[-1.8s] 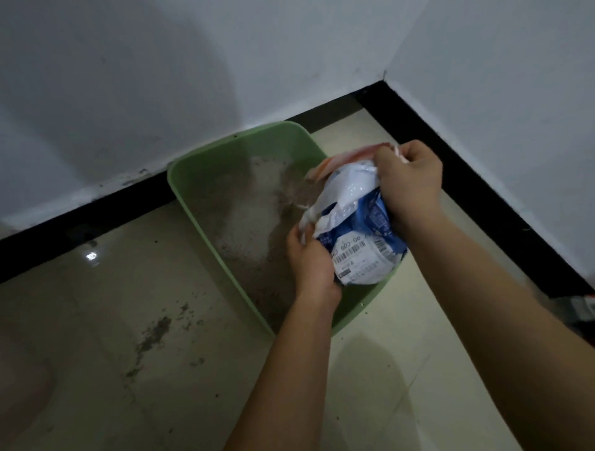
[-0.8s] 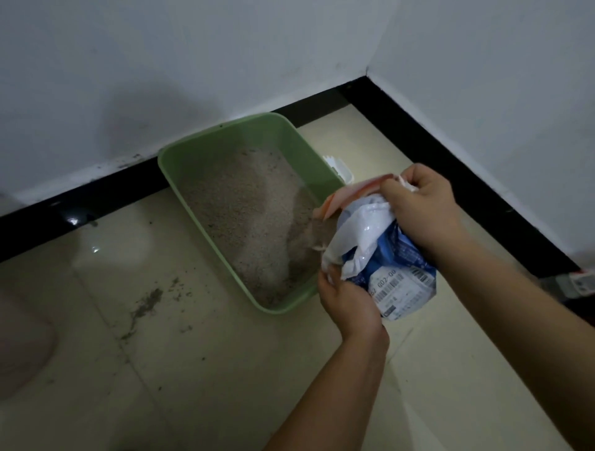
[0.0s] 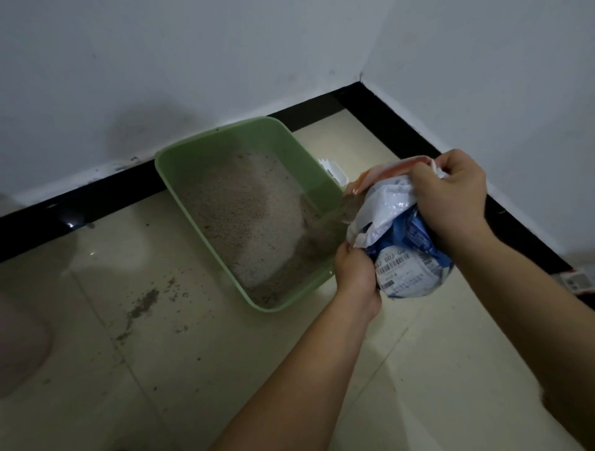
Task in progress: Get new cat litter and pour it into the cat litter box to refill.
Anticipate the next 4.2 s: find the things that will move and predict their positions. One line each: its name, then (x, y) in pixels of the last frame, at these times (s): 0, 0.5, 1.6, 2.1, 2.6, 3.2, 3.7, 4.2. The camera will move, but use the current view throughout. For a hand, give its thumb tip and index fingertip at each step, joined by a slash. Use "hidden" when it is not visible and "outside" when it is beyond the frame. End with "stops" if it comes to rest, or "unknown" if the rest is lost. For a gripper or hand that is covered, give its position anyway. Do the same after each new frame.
blue and white cat litter bag: (398, 231) (354, 197) (345, 213) (345, 206) (344, 207) (343, 204) (344, 204) (355, 220)
left hand: (364, 239)/(373, 233) (324, 214)/(327, 204) (312, 229)/(325, 220) (315, 223)/(327, 214) (313, 224)/(330, 215) (316, 222)/(326, 208) (320, 228)/(328, 213) (309, 225)/(310, 203)
right hand: (417, 166)/(428, 175) (377, 135)/(387, 145) (360, 142)/(368, 153) (357, 135)/(365, 144) (348, 138)/(355, 146) (349, 130)/(356, 137) (356, 136)/(365, 145) (381, 167)/(382, 175)

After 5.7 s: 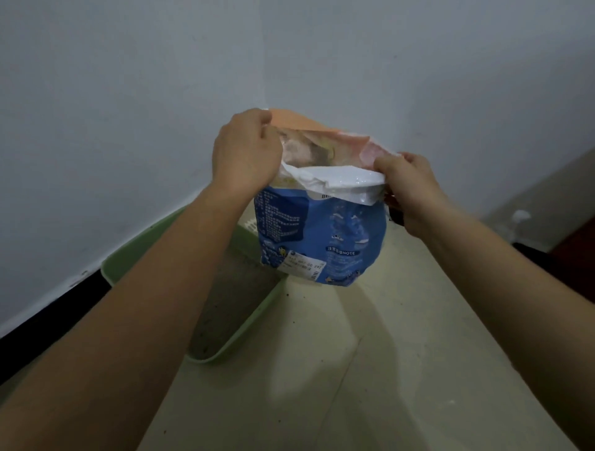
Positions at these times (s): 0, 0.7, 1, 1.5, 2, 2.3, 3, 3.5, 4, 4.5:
blue and white cat litter bag: (321, 206) (345, 200) (325, 182) hidden hidden hidden hidden hidden hidden hidden
left hand: (263, 126)/(267, 110) (273, 109)/(276, 100) (244, 92)/(249, 87) unknown
right hand: (369, 165)/(375, 165) (386, 146)/(392, 155) (395, 119)/(380, 125) outside unknown

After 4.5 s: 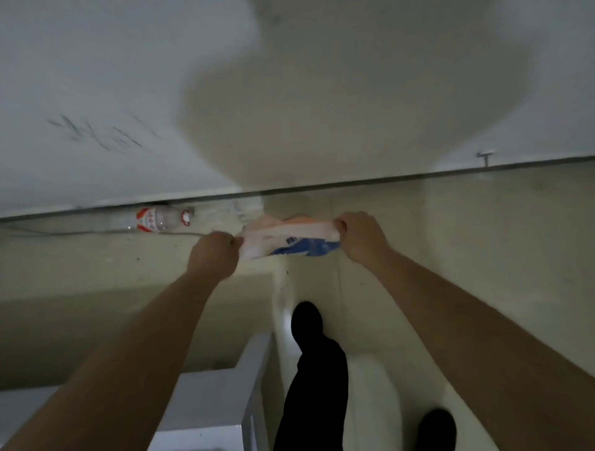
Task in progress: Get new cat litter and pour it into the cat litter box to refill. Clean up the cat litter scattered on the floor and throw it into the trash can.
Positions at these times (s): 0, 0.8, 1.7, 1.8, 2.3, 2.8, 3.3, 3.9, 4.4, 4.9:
blue and white cat litter bag: (291, 239) (315, 226) hidden hidden hidden hidden hidden hidden hidden hidden
left hand: (237, 235)/(228, 251) (280, 180)/(247, 127) unknown
right hand: (341, 221)/(341, 231) (425, 197)/(456, 158) unknown

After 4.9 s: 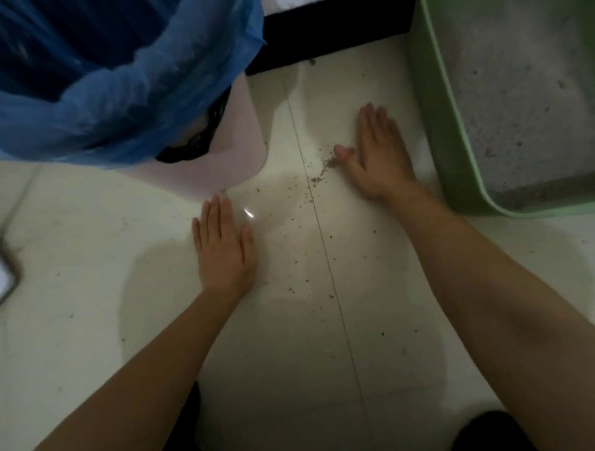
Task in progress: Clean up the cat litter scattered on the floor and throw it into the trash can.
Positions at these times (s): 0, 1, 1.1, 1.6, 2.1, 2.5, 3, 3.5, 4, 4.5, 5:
small pile of gray litter granules: (330, 165) (330, 165) (330, 165) (330, 165) (330, 165) (330, 165) (315, 198) (314, 196) (317, 201) stops
left hand: (243, 226)/(222, 199) (258, 230)/(245, 198) (239, 240)/(224, 210) (253, 221)/(239, 193) (254, 223)/(239, 195) (250, 225)/(238, 195) (237, 254)/(209, 232) (270, 208)/(282, 186) (217, 218)/(230, 197) (202, 206)/(225, 196) (235, 210)/(250, 196)
right hand: (339, 148)/(365, 112) (346, 87)/(377, 61) (329, 80)/(356, 53) (288, 119)/(294, 97) (283, 140)/(281, 117) (357, 158)/(358, 134) (312, 215)/(325, 176) (318, 231)/(329, 192) (279, 357)/(260, 312) (252, 363)/(235, 314) (306, 258)/(309, 214)

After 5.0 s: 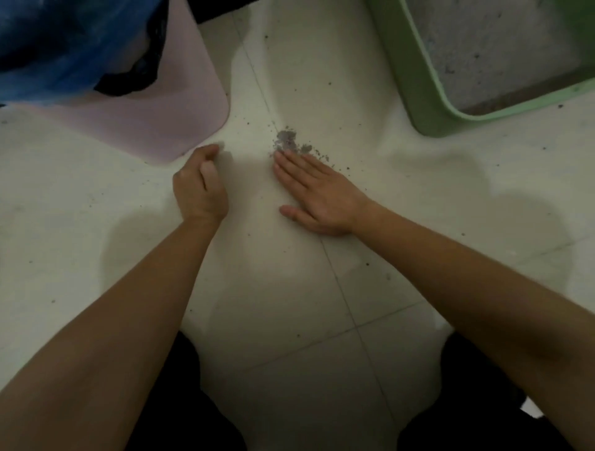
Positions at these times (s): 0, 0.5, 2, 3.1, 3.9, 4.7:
small pile of gray litter granules: (289, 142) (306, 153) (303, 166) (291, 172) (316, 173) (306, 170)
left hand: (203, 161)/(217, 148) (287, 136)/(292, 113) (285, 163)/(278, 125) (235, 172)/(221, 138) (314, 181)/(302, 161) outside
right hand: (284, 202)/(281, 158) (351, 223)/(397, 211) (349, 153)/(368, 117) (285, 182)/(285, 165) (349, 145)/(346, 146) outside

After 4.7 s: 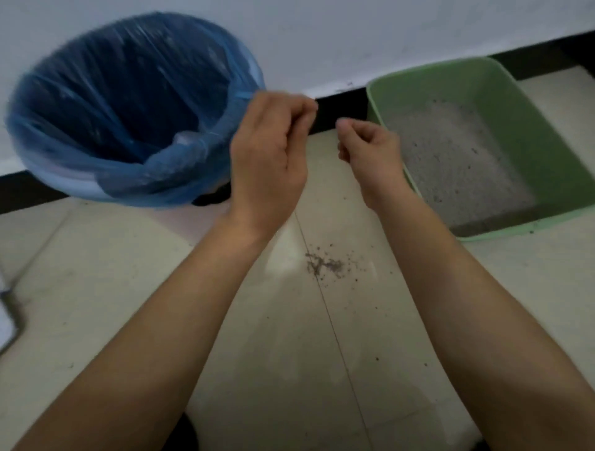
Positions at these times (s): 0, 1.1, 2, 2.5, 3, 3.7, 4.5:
small pile of gray litter granules: (327, 265) (327, 265) (327, 265) (317, 267) (311, 269) (328, 272) (312, 262)
left hand: (297, 110)/(300, 113) (124, 48)/(136, 17) (279, 267)/(272, 239) (272, 270)/(269, 246) (272, 270)/(271, 253) (324, 276)/(318, 267) (230, 14)/(235, 21)
right hand: (338, 126)/(334, 130) (279, 84)/(273, 63) (345, 280)/(381, 244) (310, 282)/(330, 248) (315, 279)/(310, 269) (367, 248)/(364, 249) (328, 44)/(321, 52)

